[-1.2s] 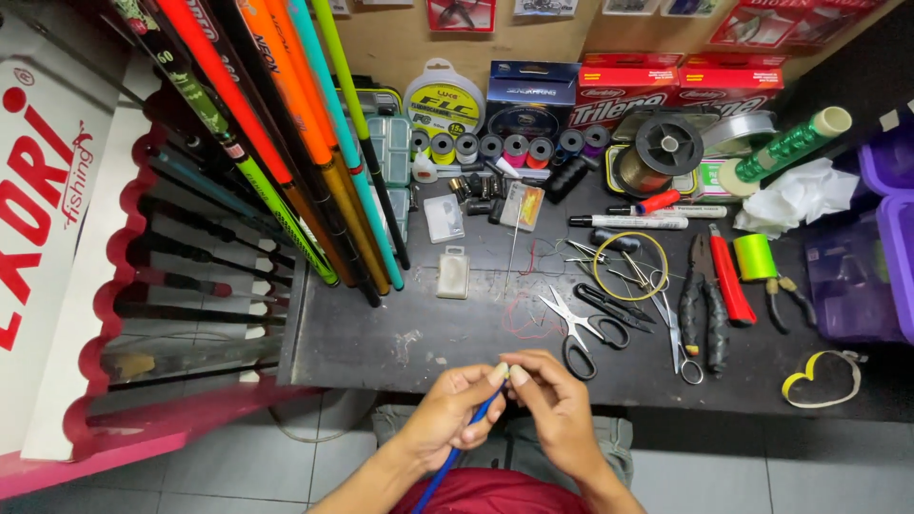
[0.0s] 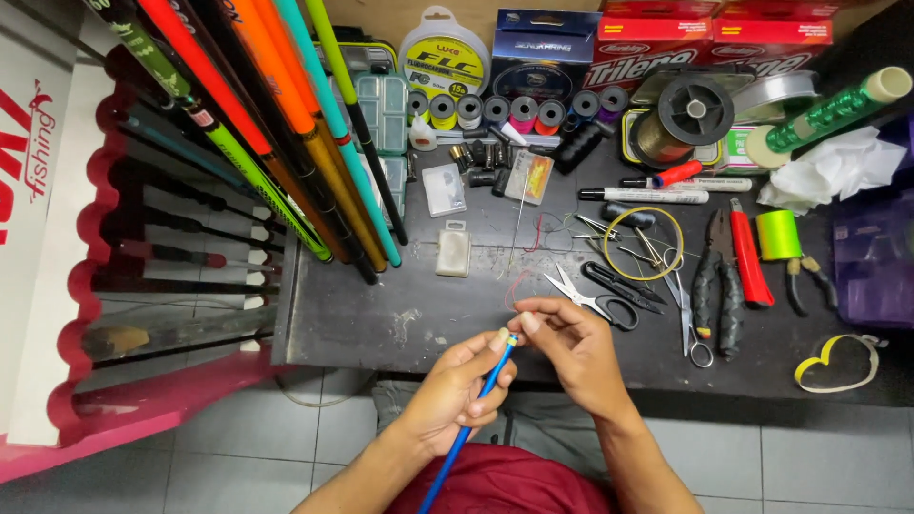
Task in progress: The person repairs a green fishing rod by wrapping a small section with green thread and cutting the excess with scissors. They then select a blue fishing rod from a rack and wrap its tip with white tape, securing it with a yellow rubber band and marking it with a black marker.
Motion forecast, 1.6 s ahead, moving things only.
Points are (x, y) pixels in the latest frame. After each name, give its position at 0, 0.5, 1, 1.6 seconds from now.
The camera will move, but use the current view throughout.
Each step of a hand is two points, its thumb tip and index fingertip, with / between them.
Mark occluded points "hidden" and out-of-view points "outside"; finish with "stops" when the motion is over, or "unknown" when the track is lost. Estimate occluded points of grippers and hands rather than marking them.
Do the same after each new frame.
left hand: (506, 335)/(522, 343) (487, 371)/(493, 384) (502, 361)/(526, 357) (496, 349)/(514, 349)
right hand: (526, 323)/(516, 311) (497, 355)/(484, 348) (535, 324)/(515, 321) (527, 308)/(537, 259)

